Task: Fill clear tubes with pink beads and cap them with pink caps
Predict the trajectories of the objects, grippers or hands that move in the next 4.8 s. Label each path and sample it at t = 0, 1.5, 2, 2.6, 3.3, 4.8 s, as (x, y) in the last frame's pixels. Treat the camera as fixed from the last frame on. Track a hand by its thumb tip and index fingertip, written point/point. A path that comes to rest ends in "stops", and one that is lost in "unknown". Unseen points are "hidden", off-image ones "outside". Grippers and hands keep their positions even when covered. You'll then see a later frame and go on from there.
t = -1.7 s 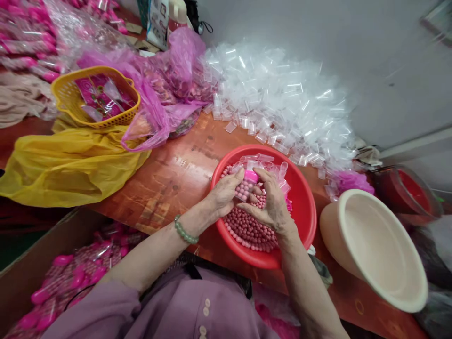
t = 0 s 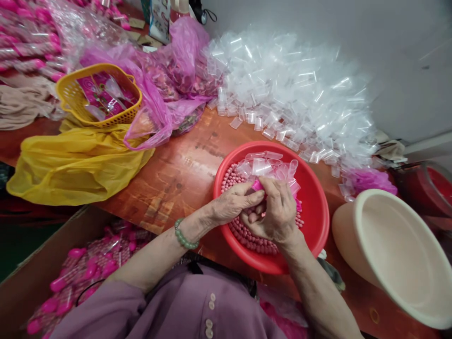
clear tube of pink beads: (254, 199) (256, 188) (251, 195) (247, 198) hidden hidden
pink cap: (258, 186) (263, 175) (256, 181) (250, 183) hidden hidden
left hand: (272, 192)/(261, 205) (251, 164)/(266, 179) (256, 162)/(273, 182) (247, 170)/(251, 183) unknown
right hand: (246, 206)/(256, 175) (251, 193)/(264, 162) (243, 201)/(254, 170) (240, 200)/(246, 171) (283, 189)/(280, 183) (266, 188)/(271, 186)

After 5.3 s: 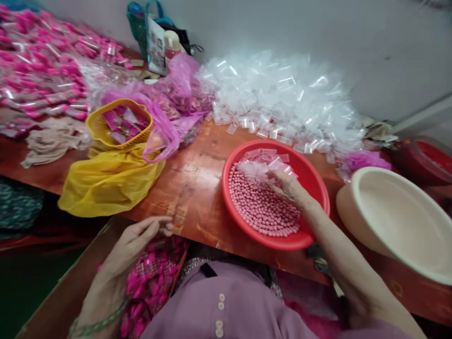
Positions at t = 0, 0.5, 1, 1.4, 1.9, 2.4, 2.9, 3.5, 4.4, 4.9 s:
left hand: (163, 222)/(171, 220) (221, 173)/(223, 171) (221, 173)/(223, 174) (222, 174)/(223, 174) (222, 174)/(224, 174) (222, 173)/(223, 175) (215, 168)/(216, 167) (272, 193)/(268, 190) (273, 198)/(272, 195) (279, 189)/(266, 187)
right hand: (266, 182)/(266, 181) (254, 204)/(256, 201) (261, 201)/(262, 204) (246, 194)/(249, 188) (251, 197)/(250, 188) (258, 204)/(255, 204) (244, 196)/(243, 183) (266, 195)/(256, 184) (294, 187)/(293, 183) (299, 190)/(293, 184)

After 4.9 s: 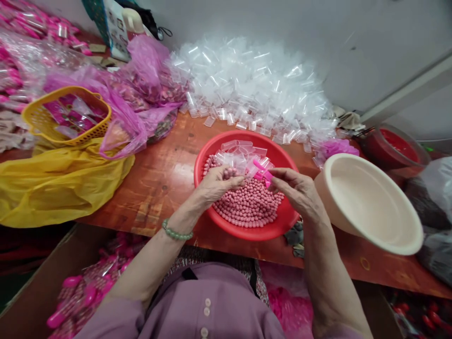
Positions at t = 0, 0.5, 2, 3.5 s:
clear tube of pink beads: (230, 175) (235, 180) (237, 182) (230, 176)
pink cap: (266, 176) (250, 183) (257, 167) (237, 167)
left hand: (249, 178)/(238, 178) (256, 184)/(242, 184) (245, 187)/(250, 181) (241, 177)/(241, 181)
right hand: (271, 178)/(266, 173) (249, 188)/(244, 173) (258, 168)/(255, 161) (238, 167)/(243, 165)

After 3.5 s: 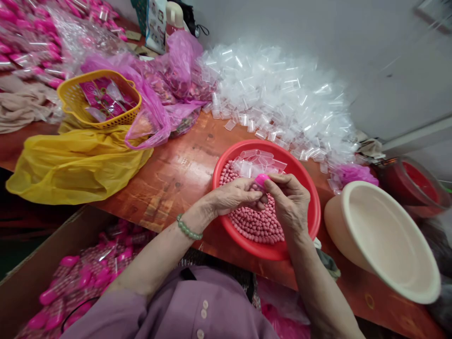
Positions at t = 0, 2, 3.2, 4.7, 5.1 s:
clear tube of pink beads: (255, 189) (245, 197) hidden hidden hidden
pink cap: (262, 180) (246, 182) hidden hidden hidden
left hand: (270, 193)/(265, 196) (243, 170)/(247, 183) (125, 232)/(127, 229) (240, 192)/(236, 196) (245, 205)/(244, 211)
right hand: (264, 180)/(268, 179) (238, 200)/(245, 172) (270, 190)/(267, 189) (281, 206)/(275, 210) (267, 219)/(258, 216)

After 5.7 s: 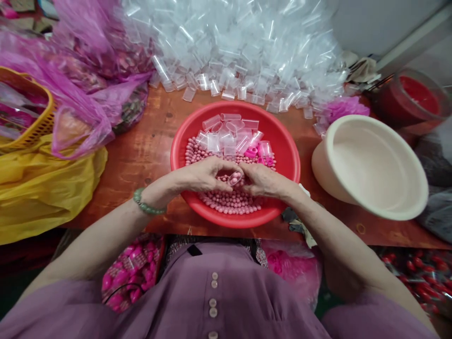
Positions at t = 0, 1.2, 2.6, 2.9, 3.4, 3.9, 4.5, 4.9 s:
clear tube of pink beads: (235, 178) (232, 174) (211, 163) (209, 162) (212, 164) (216, 170) stops
pink cap: hidden (251, 153) (231, 169) (227, 166) (227, 170) (222, 152) (224, 163) (232, 152)
left hand: (232, 190)/(243, 183) (238, 181)/(243, 171) (230, 163)/(225, 160) (228, 159)/(222, 156) (233, 162)/(226, 160) (235, 178)/(233, 181) (235, 184)/(233, 182) (228, 193)/(234, 173)
right hand: (244, 186)/(233, 178) (257, 164)/(254, 166) (236, 165)/(233, 160) (219, 174)/(219, 159) (224, 175)/(219, 163) (222, 154)/(219, 143) (222, 164)/(216, 160) (229, 153)/(226, 145)

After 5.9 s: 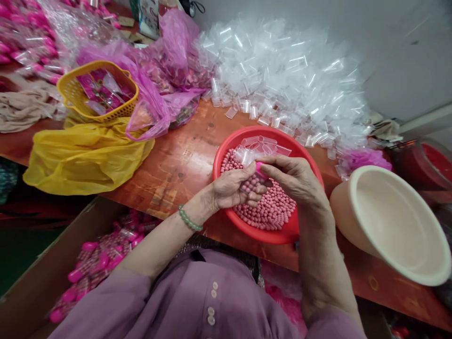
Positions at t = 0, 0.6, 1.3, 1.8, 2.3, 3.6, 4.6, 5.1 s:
clear tube of pink beads: (253, 185) (251, 181) (249, 179) (247, 179) (248, 184) (249, 180) (244, 178) hidden
pink cap: (261, 169) (258, 166) (254, 164) (252, 164) (251, 171) (254, 166) (246, 164) hidden
left hand: (264, 161)/(267, 185) (258, 154)/(263, 185) (250, 154)/(264, 177) (246, 148)/(268, 172) unknown
right hand: (259, 167)/(253, 165) (257, 165)/(253, 160) (239, 185)/(250, 151) (240, 185)/(246, 153) (242, 189)/(249, 165) (242, 187)/(253, 152) (237, 185)/(243, 155) (284, 178)/(285, 173)

